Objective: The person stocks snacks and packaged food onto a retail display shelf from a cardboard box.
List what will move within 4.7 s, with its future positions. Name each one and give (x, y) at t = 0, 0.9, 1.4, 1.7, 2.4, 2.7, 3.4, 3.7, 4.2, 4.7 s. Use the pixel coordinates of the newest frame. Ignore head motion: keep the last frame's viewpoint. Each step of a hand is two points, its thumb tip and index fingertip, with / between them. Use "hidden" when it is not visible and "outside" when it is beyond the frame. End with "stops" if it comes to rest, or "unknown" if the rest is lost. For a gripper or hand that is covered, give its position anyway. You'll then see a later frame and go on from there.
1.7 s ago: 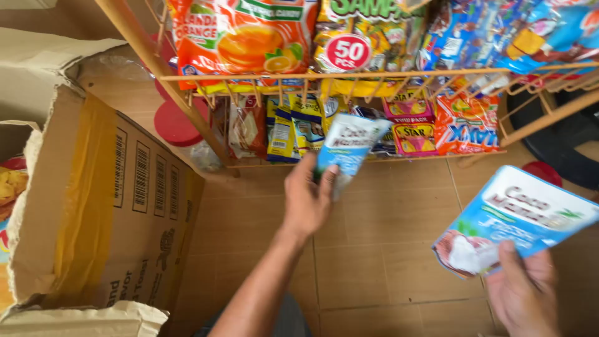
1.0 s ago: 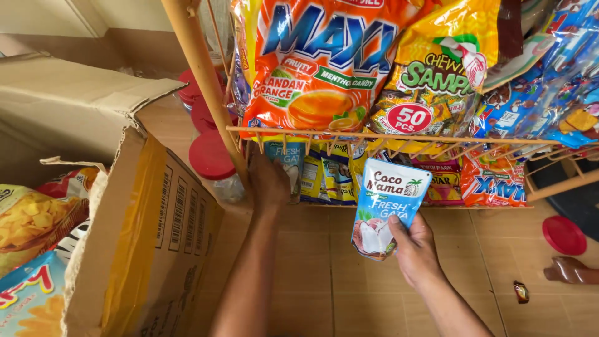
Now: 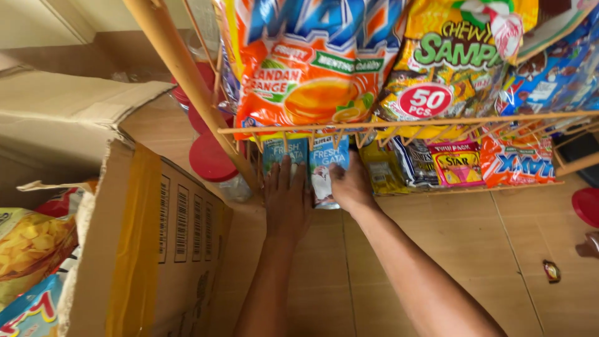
left hand: (308, 190)/(301, 163) (347, 223)/(336, 196) outside outside outside outside outside outside outside outside
right hand: (334, 163)/(342, 152) (442, 265)/(443, 245) outside outside outside outside outside outside outside outside

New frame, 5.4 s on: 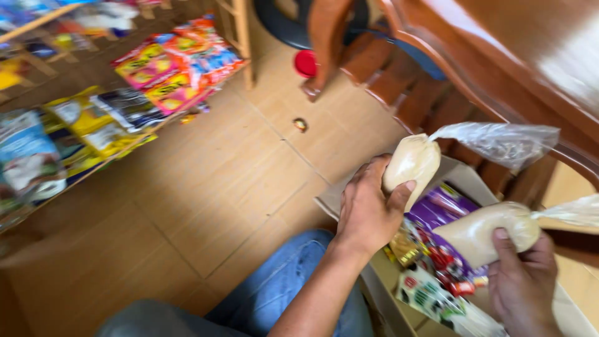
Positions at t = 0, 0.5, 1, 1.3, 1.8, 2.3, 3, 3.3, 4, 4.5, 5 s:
knotted clear bag of brown sugar: (412, 168) (201, 119) (6, 128) (29, 145) (42, 152) (46, 143) (40, 150) stops
knotted clear bag of brown sugar: (489, 233) (362, 135) (188, 115) (148, 125) (137, 134) (117, 136) (91, 134) stops
cow-print Milkee pack: (445, 307) (445, 307) (445, 307) (445, 307) (445, 307) (445, 307) (445, 307) (445, 307) (443, 315) (456, 318) outside
small red and black sachet: hidden hidden hidden hidden hidden hidden hidden hidden hidden (439, 281) (440, 299)
left hand: (411, 183)/(395, 159) (215, 134)/(193, 116) (17, 136)/outside (38, 146)/(18, 160) (46, 154)/(36, 166) (72, 164)/(58, 144) (168, 160)/(155, 144) (331, 202)/(327, 184) (436, 299)/(436, 287) (441, 302)/(437, 291) (440, 313)/(434, 282)
right hand: (501, 233)/(509, 217) (369, 130)/(369, 113) (162, 113)/(163, 84) (105, 122)/(102, 98) (92, 126)/(98, 107) (100, 138)/(97, 116) (421, 266)/(420, 260) (449, 293)/(453, 284) (458, 295)/(466, 299) (443, 285)/(445, 284) (452, 305)/(446, 283)

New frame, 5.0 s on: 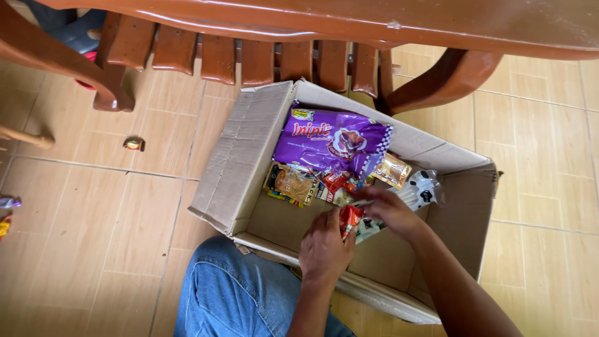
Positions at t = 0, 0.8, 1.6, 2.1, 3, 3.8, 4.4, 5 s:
small red and black sachet: (350, 220) (352, 213) (316, 175) (90, 183) outside outside outside outside
orange and blue polvoron packet: hidden (375, 221) (387, 174) (207, 121) outside outside outside outside
left hand: (355, 231)/(339, 209) (348, 222)/(338, 204) (300, 192)/(285, 179) (31, 224)/(7, 219) outside outside outside (206, 237)/(180, 216)
right hand: (368, 209)/(356, 194) (371, 217)/(387, 212) (391, 181)/(389, 173) (213, 128)/(207, 117) outside outside outside (243, 171)/(239, 155)

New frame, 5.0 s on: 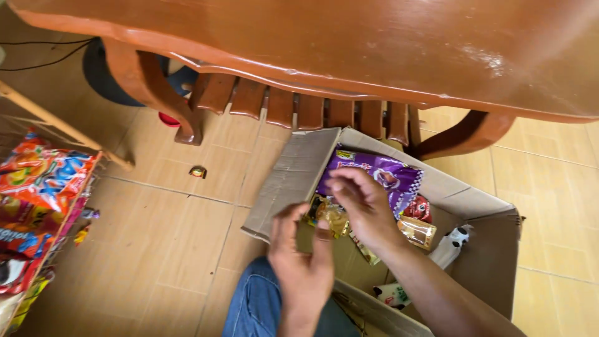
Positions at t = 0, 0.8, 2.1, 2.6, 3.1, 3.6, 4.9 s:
small red and black sachet: hidden (371, 219) (383, 233) (388, 231) (280, 194) (95, 200) outside
red Nescafe sachet: hidden hidden (403, 216) (441, 223) (365, 163) (172, 156) (17, 197)
left hand: (319, 224)/(305, 207) (379, 244)/(372, 233) (381, 240)/(367, 228) (384, 234)/(372, 224) (269, 205)/(254, 197) (78, 215)/(61, 214) outside
right hand: (335, 186)/(331, 175) (373, 211)/(368, 211) (405, 207)/(402, 206) (449, 230)/(446, 222) (376, 165)/(373, 156) (211, 143)/(205, 137) (44, 186)/(40, 177)

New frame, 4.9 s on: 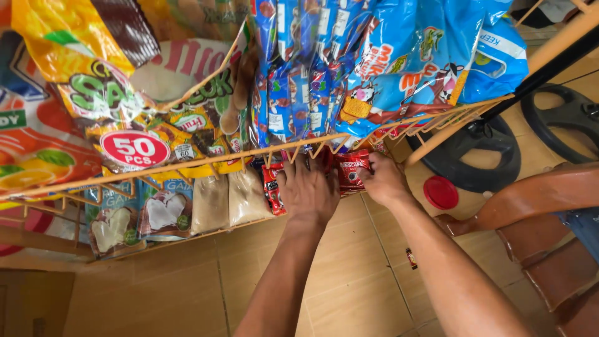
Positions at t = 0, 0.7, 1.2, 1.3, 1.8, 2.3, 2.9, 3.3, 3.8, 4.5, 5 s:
left hand: (335, 172)/(308, 155) (420, 295)/(408, 273) outside outside outside outside outside outside outside outside outside
right hand: (358, 170)/(361, 161) (426, 245)/(431, 236) outside outside outside outside outside outside outside outside outside

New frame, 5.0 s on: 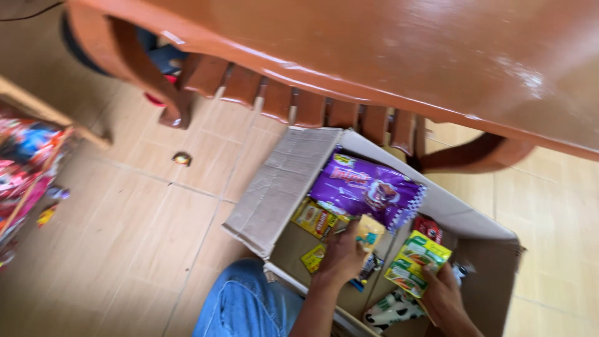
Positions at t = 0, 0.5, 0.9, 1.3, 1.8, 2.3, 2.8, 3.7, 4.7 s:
green and yellow Knorr sachets: (417, 263) (368, 200) (198, 171) outside outside outside outside outside hidden
tan sachet with teal label: (368, 234) (284, 182) (34, 209) outside outside outside outside hidden hidden
left hand: (361, 245)/(359, 216) (282, 192)/(276, 173) (64, 220)/(45, 200) outside outside outside outside (86, 289)/(72, 276) (346, 266)/(340, 258)
right hand: (426, 265)/(425, 255) (387, 198)/(389, 181) (255, 159)/(252, 132) (62, 202)/(37, 166) outside outside outside (203, 243)/(200, 232) (376, 242)/(378, 241)

